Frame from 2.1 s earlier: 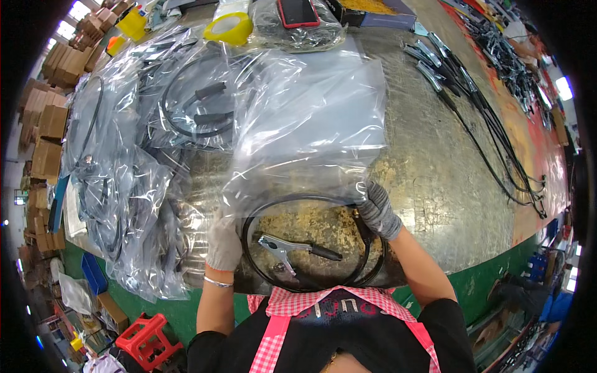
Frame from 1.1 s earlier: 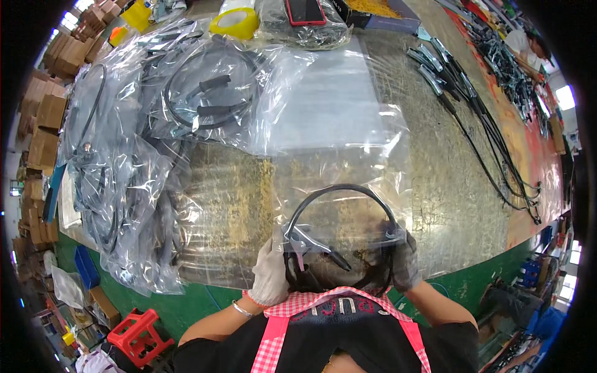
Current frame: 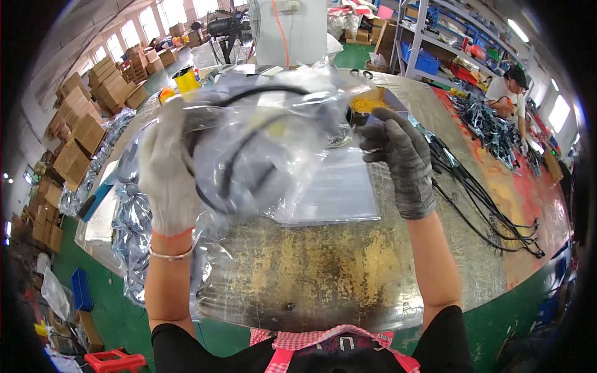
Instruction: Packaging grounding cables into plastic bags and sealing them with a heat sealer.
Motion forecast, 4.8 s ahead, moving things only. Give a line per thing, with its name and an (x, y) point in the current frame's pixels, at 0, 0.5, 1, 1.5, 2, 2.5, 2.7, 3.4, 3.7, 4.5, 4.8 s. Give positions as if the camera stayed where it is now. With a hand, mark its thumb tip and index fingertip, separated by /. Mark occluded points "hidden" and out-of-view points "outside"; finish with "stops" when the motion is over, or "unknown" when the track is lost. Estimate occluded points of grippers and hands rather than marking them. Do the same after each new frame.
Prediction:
black grounding cable with clamp: (250, 149) (243, 175) (244, 149) (233, 110) (156, 65) (145, 144) (144, 143) hidden hidden hidden hidden
clear plastic bag: (261, 145) (254, 179) (256, 156) (225, 111) (158, 67) (157, 157) (156, 158) hidden hidden hidden hidden
black grounding cable with clamp: (457, 207) (457, 207) (457, 207) (457, 207) (457, 207) (457, 207) (457, 207) (457, 207) (462, 217) (453, 237) (453, 237)
black grounding cable with clamp: hidden hidden hidden hidden hidden hidden hidden hidden hidden (469, 196) (463, 218)
left hand: (187, 108)/(211, 107) (254, 231)/(254, 203) (260, 173)/(267, 152) (196, 111)/(193, 117) (148, 93)/(139, 81) (142, 175)/(144, 155) (135, 171)/(137, 147) (147, 168)/(139, 151) (275, 214)/(279, 186) (311, 268)/(315, 250) (315, 264)/(319, 247)
right hand: (396, 118)/(376, 115) (403, 247)/(401, 243) (402, 241)/(402, 238) (400, 242)/(401, 238) (404, 244)/(403, 240) (405, 241)/(404, 239) (408, 240)/(407, 239) (417, 216)/(421, 209) (448, 205)/(456, 200) (458, 187)/(457, 187) (448, 159)/(453, 157)

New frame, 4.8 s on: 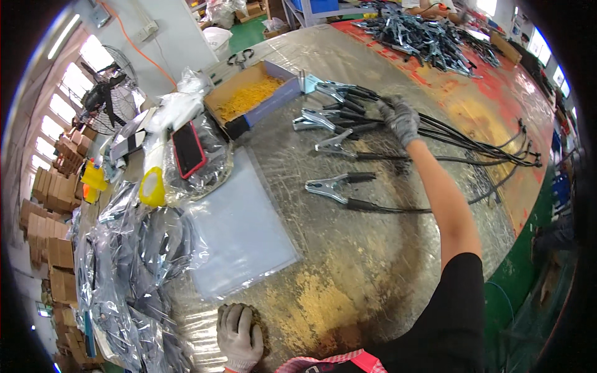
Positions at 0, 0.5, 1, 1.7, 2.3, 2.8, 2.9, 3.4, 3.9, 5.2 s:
black grounding cable with clamp: (424, 121) (423, 163) (435, 156) (343, 300) (224, 322) outside (214, 357) (287, 338) (289, 329) (279, 345)
black grounding cable with clamp: (410, 132) (406, 161) (414, 172) stops
left hand: (257, 327)/(251, 312) (257, 328)/(250, 312) (259, 327)/(247, 315) (268, 354)/(258, 338) (241, 352)/(248, 336) (203, 367)/(210, 353) (169, 353)/(157, 342) outside/(284, 372) outside/(285, 368) (279, 330)/(265, 309)
right hand: (381, 107)/(386, 100) (402, 140)/(407, 140) (410, 153)/(410, 150) (315, 325)/(307, 315) (290, 356)/(285, 343) (257, 311)/(243, 298) (271, 262)/(277, 247) (297, 288)/(304, 275) (323, 279)/(326, 259) (271, 284)/(259, 273)

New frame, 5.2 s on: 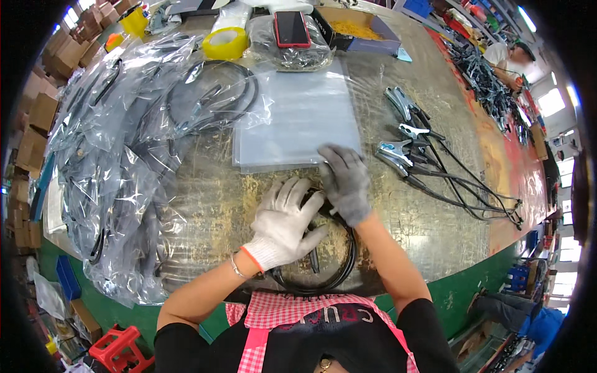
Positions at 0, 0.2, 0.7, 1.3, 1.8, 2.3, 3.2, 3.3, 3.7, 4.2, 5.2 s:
black grounding cable with clamp: (311, 244) (305, 247) (307, 247) (307, 247) (307, 247) (307, 247) (327, 178) (332, 174) (307, 244) (191, 88) (193, 85)
clear plastic bag: (297, 119) (297, 130) (301, 118) (304, 126) (306, 129) (295, 141) (319, 188) (329, 176) (313, 220) (196, 86) (201, 88)
black grounding cable with clamp: (446, 175) (446, 175) (446, 175) (446, 175) (446, 175) (446, 175) (446, 175) (446, 175) (446, 175) (446, 175) (446, 189)
left hand: (317, 226)/(319, 195) (318, 240)/(318, 209) (309, 185)/(290, 163) (278, 172)/(275, 178) (274, 163)/(267, 157) (225, 163)/(253, 159) (294, 271)/(297, 255) (281, 249)/(278, 234) (229, 185)/(213, 153) (210, 137)/(211, 116) (237, 207)/(237, 194)
right hand: (319, 178)/(316, 162) (324, 207)/(317, 189) (316, 168)/(318, 160) (304, 176)/(310, 169) (308, 184)/(313, 169) (336, 193)/(342, 180) (379, 187)/(367, 192) (391, 179)/(376, 173) (442, 188)/(450, 158) (403, 192)/(407, 182) (425, 182)/(431, 176)

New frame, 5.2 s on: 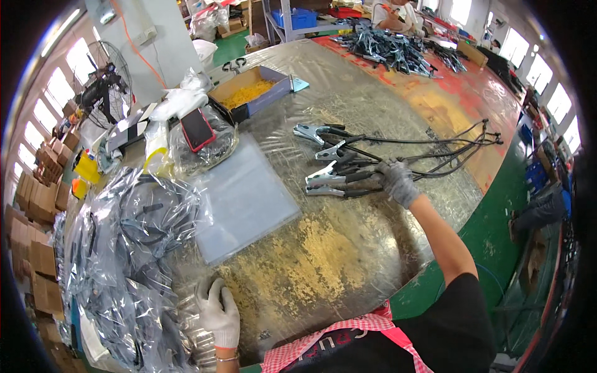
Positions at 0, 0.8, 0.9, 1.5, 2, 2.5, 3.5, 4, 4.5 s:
black grounding cable with clamp: (396, 174) (239, 262) (268, 292) (289, 293) (278, 297) (283, 297) (287, 298) (287, 298) (295, 302)
clear plastic bag: (244, 198) (244, 198) (244, 198) (244, 198) (244, 198) (244, 198) (250, 204) (245, 217) (282, 260)
left hand: (223, 291)/(218, 282) (251, 288)/(248, 267) (253, 296)/(252, 278) (310, 339)/(288, 334) (273, 283)/(259, 266) (291, 287)/(277, 264) (223, 243)/(209, 236) (200, 273)/(213, 261) (260, 311)/(251, 287)
right hand: (375, 182)/(377, 173) (300, 296)/(270, 282) (288, 270)/(260, 255) (284, 258)/(282, 243) (285, 260)/(278, 249) (284, 252)/(265, 244) (254, 237)/(256, 226) (296, 246)/(294, 235) (315, 239)/(309, 255)

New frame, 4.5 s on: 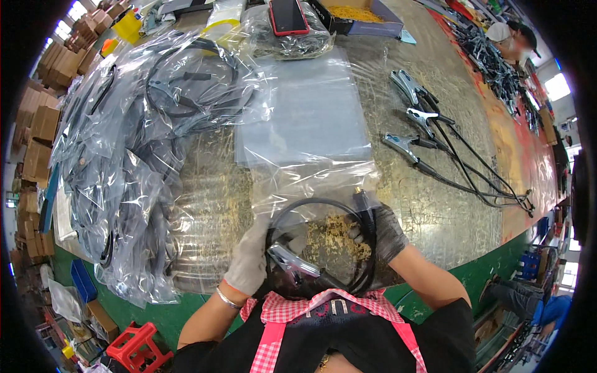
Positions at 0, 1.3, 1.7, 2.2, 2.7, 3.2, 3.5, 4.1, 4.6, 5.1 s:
black grounding cable with clamp: (320, 247) (273, 249) (141, 40) (172, 61) hidden hidden hidden (166, 64) stops
clear plastic bag: (315, 191) (284, 202) (141, 55) (168, 72) hidden hidden hidden (165, 71) stops
black grounding cable with clamp: (450, 183) (450, 183) (460, 188) (452, 189) (409, 212) (404, 221) (318, 180) (318, 229) (315, 239) (318, 238)
clear plastic bag: hidden hidden (304, 111) (304, 111) (304, 111) (304, 111) (304, 111) (304, 111) (301, 110) (322, 115)
left hand: (279, 241)/(282, 209) (184, 146)/(178, 119) (191, 46)/(184, 49) (178, 81)/(168, 62) (305, 211)/(307, 196) (331, 233)/(328, 201) (306, 244)/(306, 216) (298, 258)/(309, 238) (337, 230)/(332, 193) (337, 230)/(335, 195)
right hand: (369, 190)/(350, 201) (422, 172)/(418, 154) (424, 178)/(434, 167) (423, 180)/(433, 175) (323, 209)/(327, 202) (321, 237)/(301, 208) (410, 150)/(375, 158) (359, 177)/(360, 167) (325, 161)/(320, 141) (319, 148)/(326, 145)

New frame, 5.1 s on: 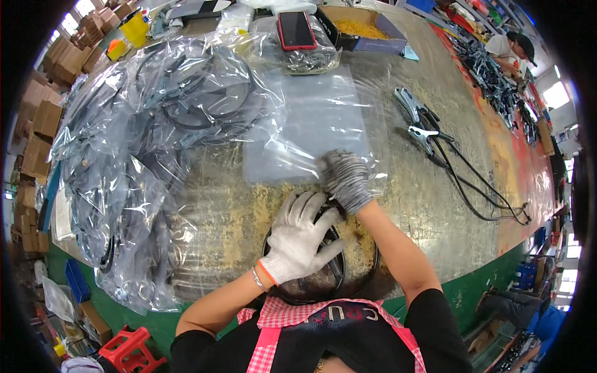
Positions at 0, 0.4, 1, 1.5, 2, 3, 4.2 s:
black grounding cable with clamp: (319, 252) (318, 250) (318, 250) (318, 250) (318, 250) (339, 206) hidden
clear plastic bag: (322, 131) (324, 136) (320, 135) (306, 141) (294, 153) (330, 187) hidden
left hand: (336, 243)/(334, 210) (309, 172)/(309, 177) (289, 160)/(283, 146) (305, 181)/(304, 161) (226, 182)/(248, 186) (311, 264)/(305, 246) (241, 178)/(235, 153)
right hand: (319, 164)/(326, 160) (324, 157)/(326, 157) (308, 178)/(318, 160) (338, 171)/(336, 161) (353, 178)/(358, 168) (385, 212)/(371, 214) (437, 197)/(442, 190)

